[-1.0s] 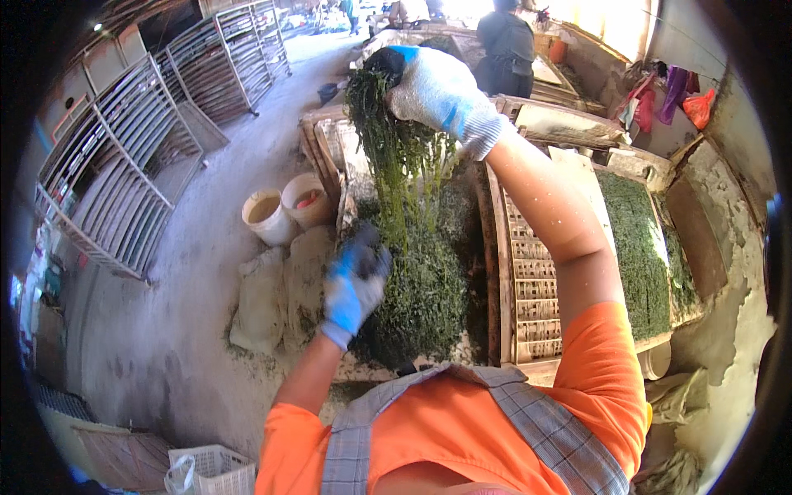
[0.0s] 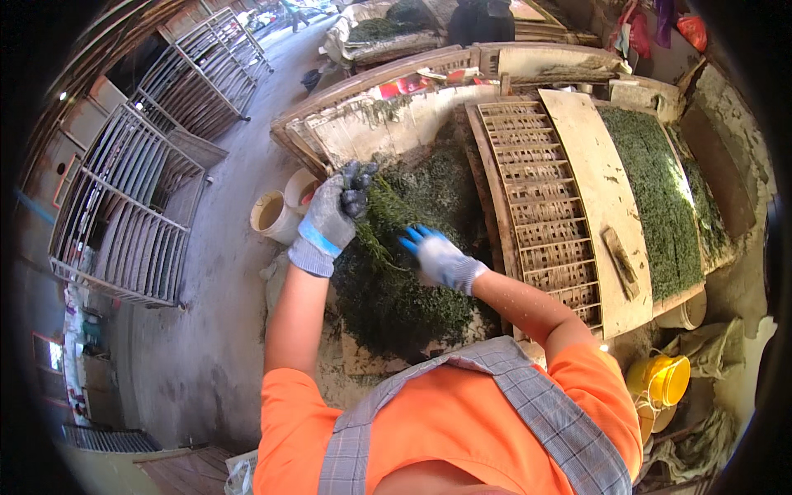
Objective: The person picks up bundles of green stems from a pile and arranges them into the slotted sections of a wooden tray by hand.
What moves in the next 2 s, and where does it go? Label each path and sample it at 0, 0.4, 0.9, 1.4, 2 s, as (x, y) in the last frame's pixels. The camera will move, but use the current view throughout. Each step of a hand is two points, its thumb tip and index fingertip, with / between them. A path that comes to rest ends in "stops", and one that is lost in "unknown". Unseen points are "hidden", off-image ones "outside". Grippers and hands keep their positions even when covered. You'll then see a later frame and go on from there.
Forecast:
bundle of green stems: (376, 217) (337, 159) (251, 59) (316, 151) (367, 217)
left hand: (344, 170)/(358, 164) (290, 84)/(315, 75) outside (248, 71)/(280, 54) (319, 172)/(348, 169)
right hand: (418, 268)/(400, 237) (398, 250)/(381, 216) (449, 275)/(454, 274) (351, 260)/(351, 253) (400, 192)/(392, 181)

